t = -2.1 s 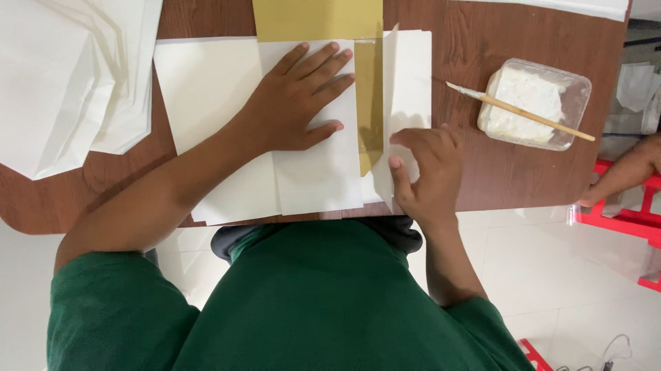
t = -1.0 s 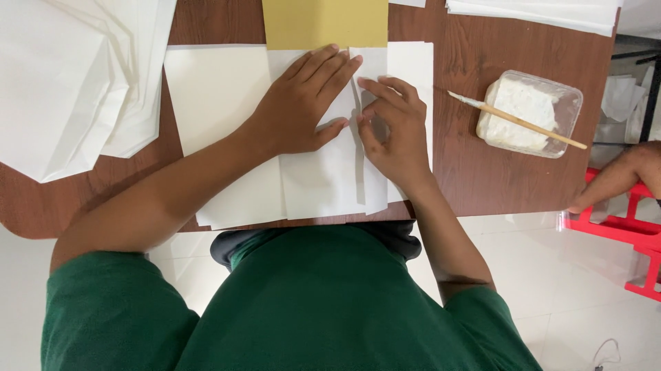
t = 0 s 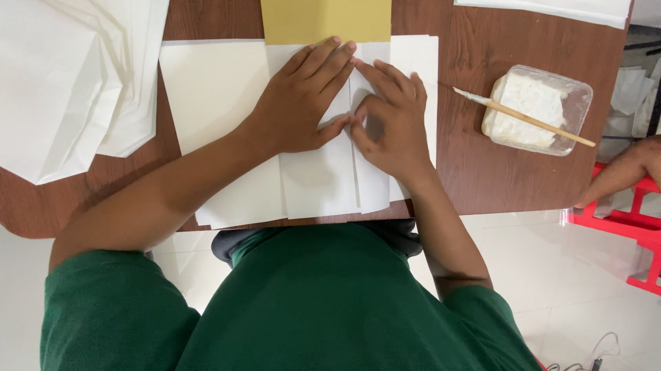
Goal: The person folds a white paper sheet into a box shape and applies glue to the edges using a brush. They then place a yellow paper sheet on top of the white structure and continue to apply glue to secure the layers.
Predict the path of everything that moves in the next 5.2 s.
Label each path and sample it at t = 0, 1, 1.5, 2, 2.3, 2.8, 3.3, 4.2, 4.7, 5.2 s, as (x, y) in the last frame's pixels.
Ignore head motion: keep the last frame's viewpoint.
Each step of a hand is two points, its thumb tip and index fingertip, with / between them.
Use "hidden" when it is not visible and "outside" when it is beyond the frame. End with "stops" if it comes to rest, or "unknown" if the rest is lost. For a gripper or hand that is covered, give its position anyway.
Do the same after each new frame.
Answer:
wooden-handled glue brush: (525, 117) (525, 117) (525, 117) (525, 117) (525, 117) (525, 117) (525, 117) (599, 161) (642, 186) (622, 226)
clear plastic tub of white glue: (537, 110) (537, 110) (537, 110) (537, 110) (537, 110) (537, 110) (537, 110) (537, 110) (537, 110) (525, 138)
folded white paper sheet: (332, 144) (330, 146) (331, 142) (332, 138) (334, 143) (335, 141) (334, 135) (350, 116) stops
right hand: (351, 119)/(357, 126) (347, 198)/(343, 156) (410, 169)/(395, 161) unknown

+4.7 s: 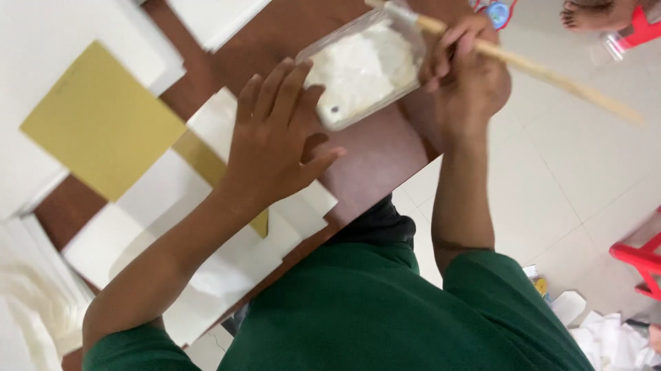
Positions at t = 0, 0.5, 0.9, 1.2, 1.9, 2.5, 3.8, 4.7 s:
wooden-handled glue brush: (506, 58) (524, 104) (517, 116) (534, 105) (527, 97) (523, 103) (331, 93) (259, 187)
clear plastic tub of white glue: (362, 67) (374, 93) (372, 94) (372, 95) (369, 93) (370, 96) (325, 116) (325, 116)
left hand: (347, 145)/(318, 88) (357, 153)/(340, 53) (357, 161)/(342, 56) (356, 161)/(340, 56) (358, 163)/(339, 53) (358, 165)/(338, 56) (196, 190)/(164, 176) (220, 212)/(161, 181)
right hand: (469, 43)/(445, 39) (444, 79)/(443, 71) (431, 87)/(428, 87) (437, 88)/(432, 85) (422, 85)/(422, 87) (424, 92)/(422, 94) (317, 94)/(324, 96) (194, 196)/(212, 185)

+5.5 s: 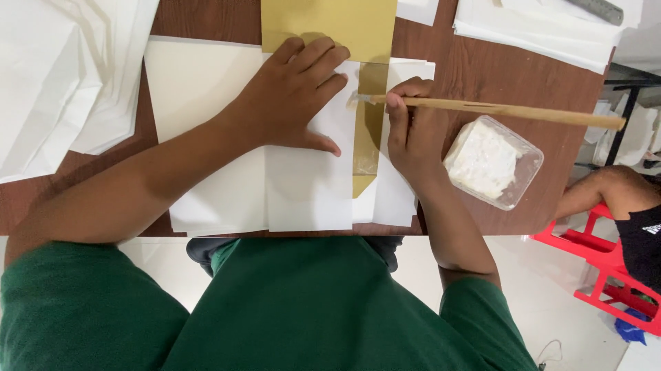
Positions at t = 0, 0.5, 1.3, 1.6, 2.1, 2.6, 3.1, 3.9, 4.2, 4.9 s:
wooden-handled glue brush: (487, 109) (453, 158) (445, 144) (429, 163) (496, 98) (427, 173) (572, 181) (612, 269) (544, 277) (568, 275)
clear plastic tub of white glue: (493, 162) (493, 162) (493, 162) (493, 162) (493, 162) (493, 162) (493, 162) (493, 162) (505, 169) (500, 167)
left hand: (343, 162)/(325, 81) (336, 159)/(335, 68) (343, 159)/(337, 68) (341, 159)/(338, 68) (345, 160)/(337, 70) (345, 160)/(337, 69) (338, 157)/(345, 67) (458, 210)/(501, 145) (453, 201)/(523, 127) (447, 203)/(518, 126)
right hand: (395, 94)/(392, 100) (380, 119)/(378, 123) (388, 95)/(383, 94) (384, 104)/(386, 120) (407, 90)/(398, 104) (383, 113)/(383, 122) (489, 126)/(476, 129) (572, 231)/(555, 223) (540, 215)/(531, 211) (549, 204)/(533, 207)

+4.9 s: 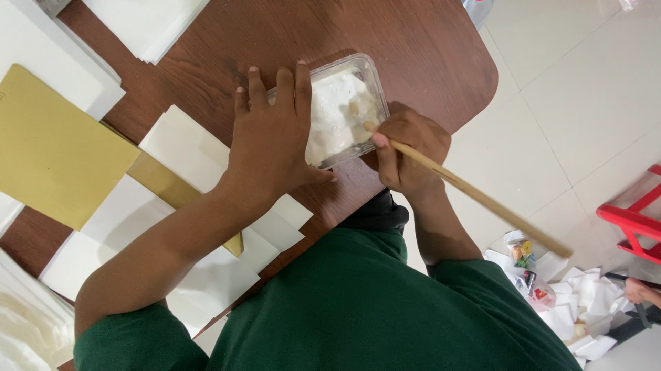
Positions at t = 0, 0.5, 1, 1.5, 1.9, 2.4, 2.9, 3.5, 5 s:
wooden-handled glue brush: (467, 189) (508, 136) (473, 120) (326, 172) (230, 247) (223, 243) (211, 233) (168, 181) (199, 236)
clear plastic tub of white glue: (336, 111) (338, 113) (332, 116) (315, 117) stops
left hand: (333, 179)/(299, 65) (330, 179)/(300, 67) (333, 183)/(296, 66) (166, 243)/(109, 210) (210, 257)/(133, 198) (210, 268)/(129, 200) stops
right hand: (378, 132)/(380, 137) (401, 117)/(399, 125) (439, 116)/(422, 126) (318, 171)/(312, 171) (178, 254)/(199, 237) (183, 265)/(223, 255) (152, 245)/(177, 229) (170, 240)/(191, 235) (149, 253)/(172, 241)

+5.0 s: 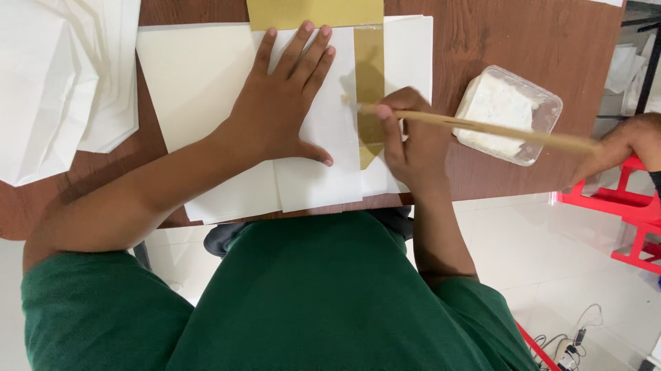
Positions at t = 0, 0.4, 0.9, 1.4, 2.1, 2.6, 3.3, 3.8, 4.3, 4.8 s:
wooden-handled glue brush: (472, 125) (483, 94) (460, 76) (499, 120) (653, 155) (638, 128) (624, 114) (579, 190) (445, 253) (494, 143)
left hand: (330, 164)/(332, 47) (330, 165)/(332, 46) (330, 165)/(331, 46) (330, 163)/(331, 45) (459, 151)/(488, 82) (444, 152)/(499, 61) (439, 152)/(498, 59) (381, 132)/(388, 80) (340, 154)/(327, 106) (338, 157)/(326, 107)
right hand: (384, 106)/(383, 113) (387, 116)/(388, 125) (382, 124)/(379, 136) (406, 140)/(401, 147) (612, 134)/(581, 128) (566, 107)/(531, 116) (587, 107)/(555, 118) (589, 189)/(556, 180) (394, 206)/(384, 195) (406, 160)/(392, 163)

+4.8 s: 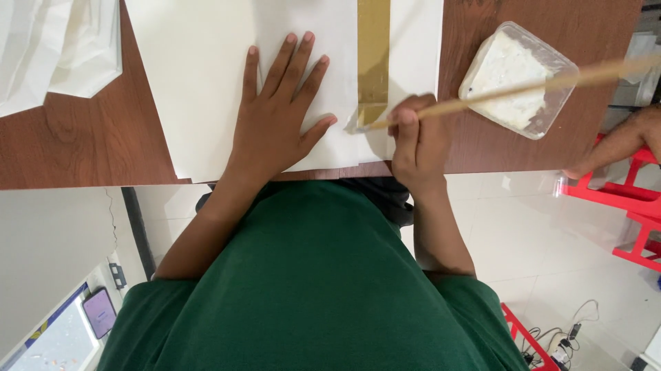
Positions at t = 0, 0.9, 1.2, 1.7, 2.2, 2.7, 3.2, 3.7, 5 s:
wooden-handled glue brush: (506, 93) (507, 166) (481, 115) (481, 117) (446, 58) (465, 174) (459, 171) (498, 202) (510, 197)
left hand: (337, 113)/(326, 57) (337, 113)/(326, 59) (338, 113)/(326, 59) (338, 113)/(326, 57) (338, 112)/(327, 55) (339, 111)/(327, 55) (340, 114)/(327, 56) (341, 113)/(328, 55) (375, 162)/(382, 113)
right hand: (409, 112)/(394, 119) (415, 131)/(395, 135) (386, 118)/(380, 123) (387, 116)/(381, 121) (401, 76)/(385, 89) (385, 153)/(391, 166) (398, 141)/(388, 137) (413, 171)/(394, 168) (442, 162)/(428, 153)

